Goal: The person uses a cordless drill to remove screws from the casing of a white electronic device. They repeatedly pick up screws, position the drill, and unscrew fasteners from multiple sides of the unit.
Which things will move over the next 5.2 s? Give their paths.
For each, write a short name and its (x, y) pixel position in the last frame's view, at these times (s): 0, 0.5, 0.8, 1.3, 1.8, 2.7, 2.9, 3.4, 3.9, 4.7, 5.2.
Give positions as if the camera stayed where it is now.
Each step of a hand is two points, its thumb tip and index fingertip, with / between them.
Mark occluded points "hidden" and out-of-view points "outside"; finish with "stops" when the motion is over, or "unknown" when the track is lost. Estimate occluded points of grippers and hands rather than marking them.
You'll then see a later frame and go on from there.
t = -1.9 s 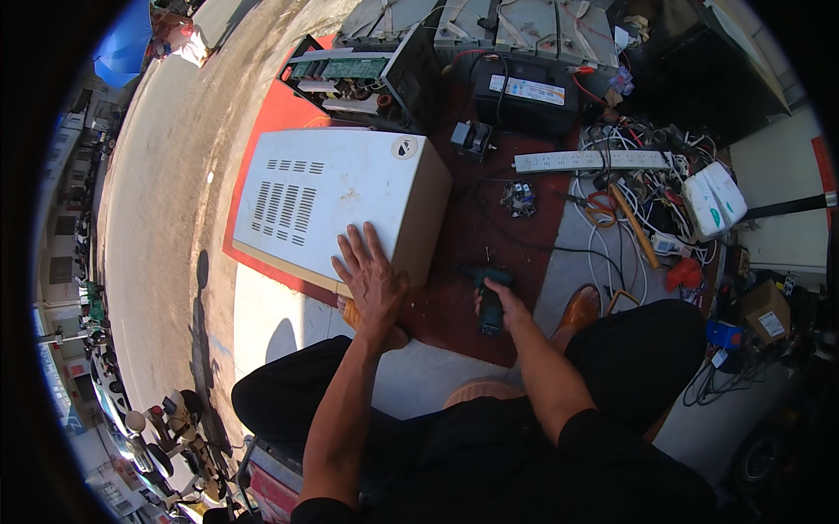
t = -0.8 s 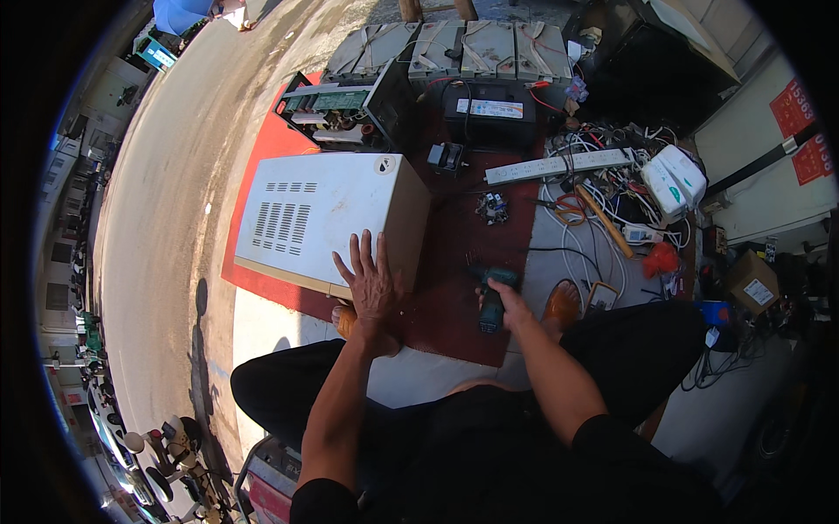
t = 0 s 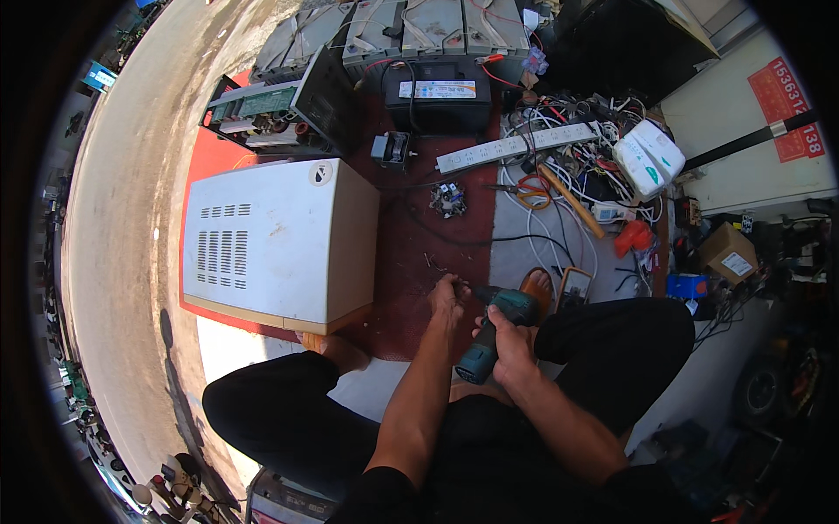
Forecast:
teal cordless drill: (498, 321) (483, 319) (556, 287) (580, 286) (563, 297) (499, 319) (498, 320) (494, 320) (493, 317) (460, 286) (480, 283)
left hand: (453, 275)/(455, 276) (421, 290)/(428, 287) (406, 310)/(411, 314) (454, 265)/(449, 258) (457, 252)/(452, 253) (384, 271)/(393, 271) (382, 272)/(391, 272) (383, 273)/(395, 274) (398, 272)/(404, 274) (368, 310)/(367, 298) (415, 296)/(413, 294)
right hand: (491, 306)/(489, 309) (474, 307)/(471, 312) (546, 280)/(535, 284) (582, 284)/(558, 283) (555, 293)/(539, 290) (486, 322)/(476, 324) (484, 324)/(473, 327) (476, 331)/(465, 334) (479, 315)/(469, 319) (453, 276)/(444, 281) (467, 277)/(466, 281)

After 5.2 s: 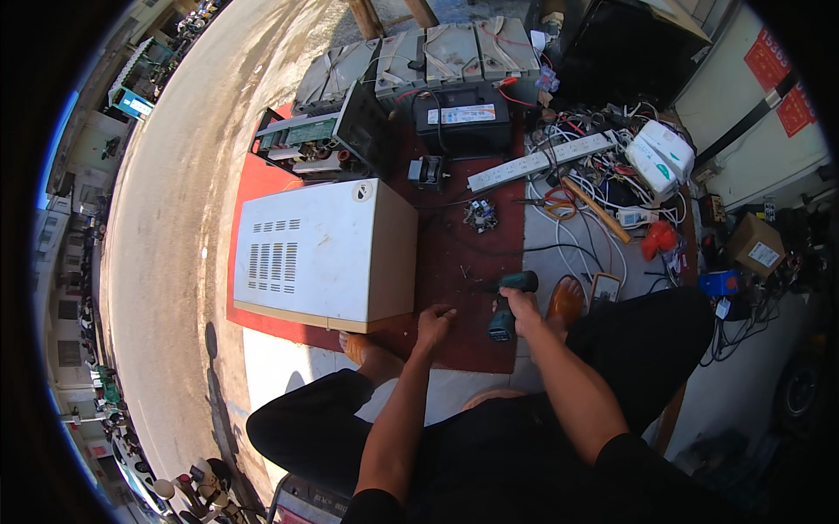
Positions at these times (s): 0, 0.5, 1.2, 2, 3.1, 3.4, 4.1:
teal cordless drill: (513, 292) (515, 282) (532, 275) (523, 306) (480, 300) (471, 302) (469, 304)
left hand: (452, 306)/(451, 306) (464, 217)/(460, 224) (444, 248)/(443, 243) (383, 270)/(393, 266) (385, 302)/(353, 259) (380, 306)/(351, 262) (378, 307)/(350, 263)
right hand: (500, 287)/(500, 291) (500, 293)/(520, 286) (517, 272)/(517, 280) (510, 332)/(497, 318) (473, 286)/(465, 292) (462, 289)/(455, 296) (461, 291)/(452, 299)

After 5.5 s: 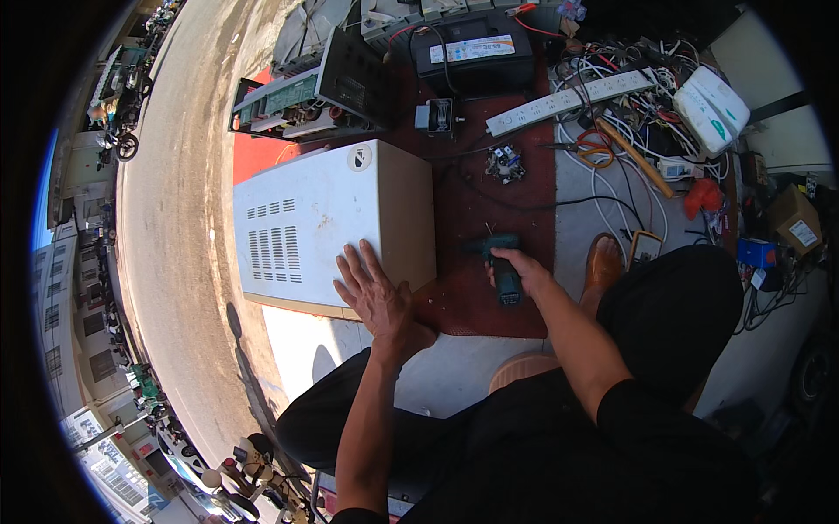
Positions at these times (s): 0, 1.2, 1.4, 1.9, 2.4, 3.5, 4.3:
teal cordless drill: (505, 258) (538, 238) (558, 209) (561, 216) (568, 212) stops
round magnet covered with screws: (503, 164) (503, 164) (503, 164) (503, 164) (505, 164) (518, 173) (524, 183)
left hand: (400, 286)/(361, 242) (403, 276)/(364, 235) (416, 265)/(388, 235) (513, 218)/(505, 212) (512, 176)/(486, 166) (523, 183)/(508, 176) (530, 196)/(514, 171)
right hand: (489, 250)/(487, 258) (524, 241)/(522, 240) (542, 228)/(558, 221) (543, 230)/(565, 228) (549, 225)/(562, 233) (555, 222)/(562, 228) (556, 219)/(564, 230)

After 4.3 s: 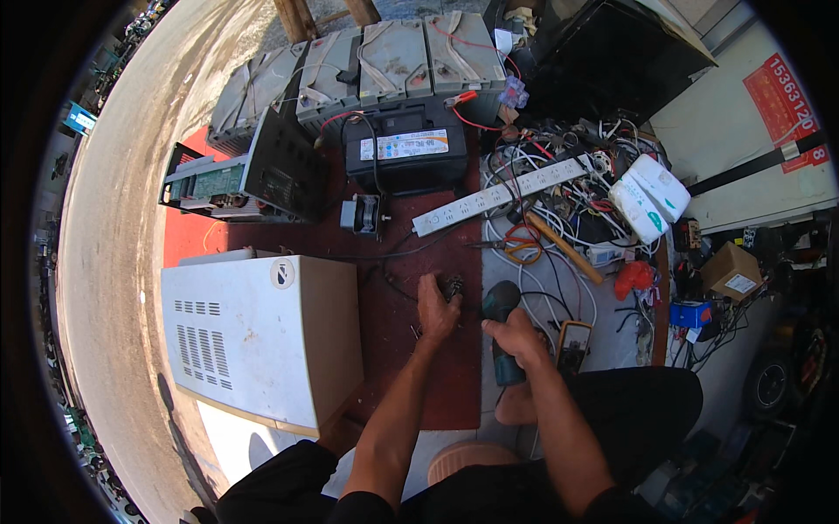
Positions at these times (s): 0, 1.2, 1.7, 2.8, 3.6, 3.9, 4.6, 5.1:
teal cordless drill: (501, 309) (507, 307) (508, 305) outside outside outside outside outside
round magnet covered with screws: (450, 288) (459, 307) (461, 306) hidden hidden hidden hidden hidden
left hand: (456, 296)/(439, 271) (460, 315)/(457, 303) (464, 310)/(463, 304) outside outside outside outside outside
right hand: (483, 321)/(490, 330) (490, 318)/(495, 325) (490, 317)/(495, 323) outside outside outside outside outside/(393, 521)

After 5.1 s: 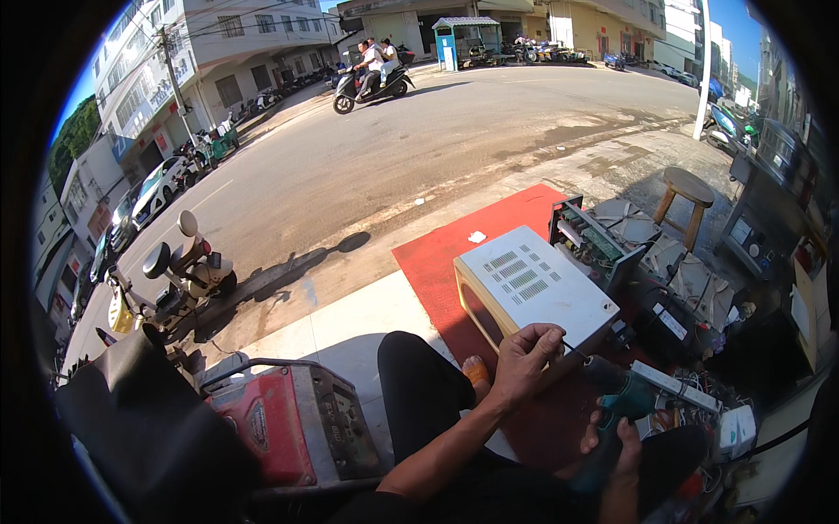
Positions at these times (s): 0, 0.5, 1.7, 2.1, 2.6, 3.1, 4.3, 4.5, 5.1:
teal cordless drill: (625, 403) (639, 364) (578, 270) (512, 181) (473, 149) (480, 182) (537, 202) (525, 223) (562, 235)
small metal screw: hidden hidden hidden hidden hidden hidden (540, 217) (542, 226) (546, 251)
left hand: (555, 331)/(563, 333) (593, 327)/(594, 295) (410, 378)/(414, 384) (337, 268)/(341, 274) (402, 189)/(403, 197) (466, 255)/(467, 266) (522, 223)/(513, 242) (528, 261)/(515, 272) (517, 297)/(509, 307)
right hand: (630, 416)/(605, 402) (656, 380)/(621, 370) (589, 260)/(560, 280) (513, 174)/(501, 194) (469, 146)/(468, 160) (476, 181)/(480, 190) (544, 191)/(526, 200) (532, 212)/(514, 220) (569, 222)/(549, 236)

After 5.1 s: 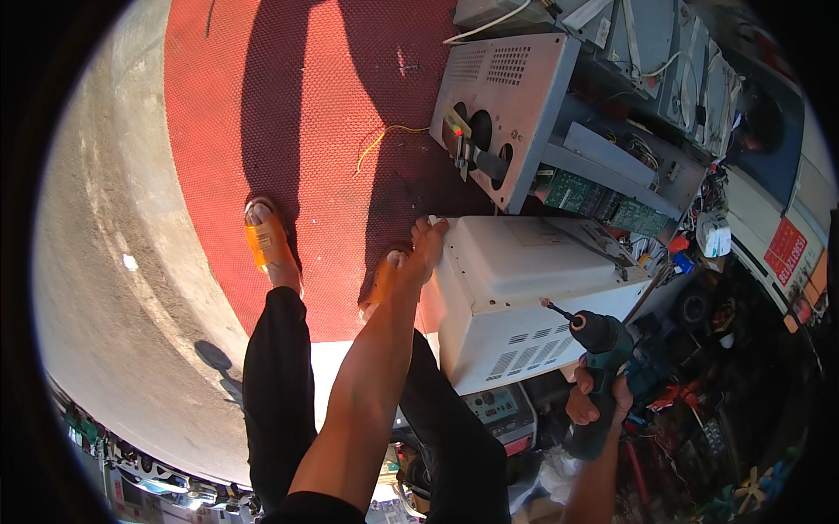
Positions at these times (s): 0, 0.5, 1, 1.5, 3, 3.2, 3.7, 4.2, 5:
teal cordless drill: (604, 351) (582, 337) (455, 262) (376, 190) (342, 199) (344, 198) (362, 185) (425, 222) (443, 213)
small metal screw: (545, 303) (439, 312) (337, 311) (291, 223) (274, 268) (273, 267) hidden hidden hidden
left hand: (442, 222)/(426, 214) (423, 255)/(416, 251) (423, 260)/(430, 252) (427, 249)/(431, 252) (303, 271)/(298, 262) (299, 270)/(296, 261) (319, 266)/(313, 256) (422, 274)/(422, 247) (463, 286)/(430, 264)
right hand: (628, 375)/(582, 361) (598, 365)/(558, 338) (446, 300)/(450, 284) (357, 227)/(379, 222) (324, 251)/(351, 215) (326, 257)/(352, 216) (336, 231)/(374, 215) (385, 225)/(406, 225) (406, 215)/(425, 219)

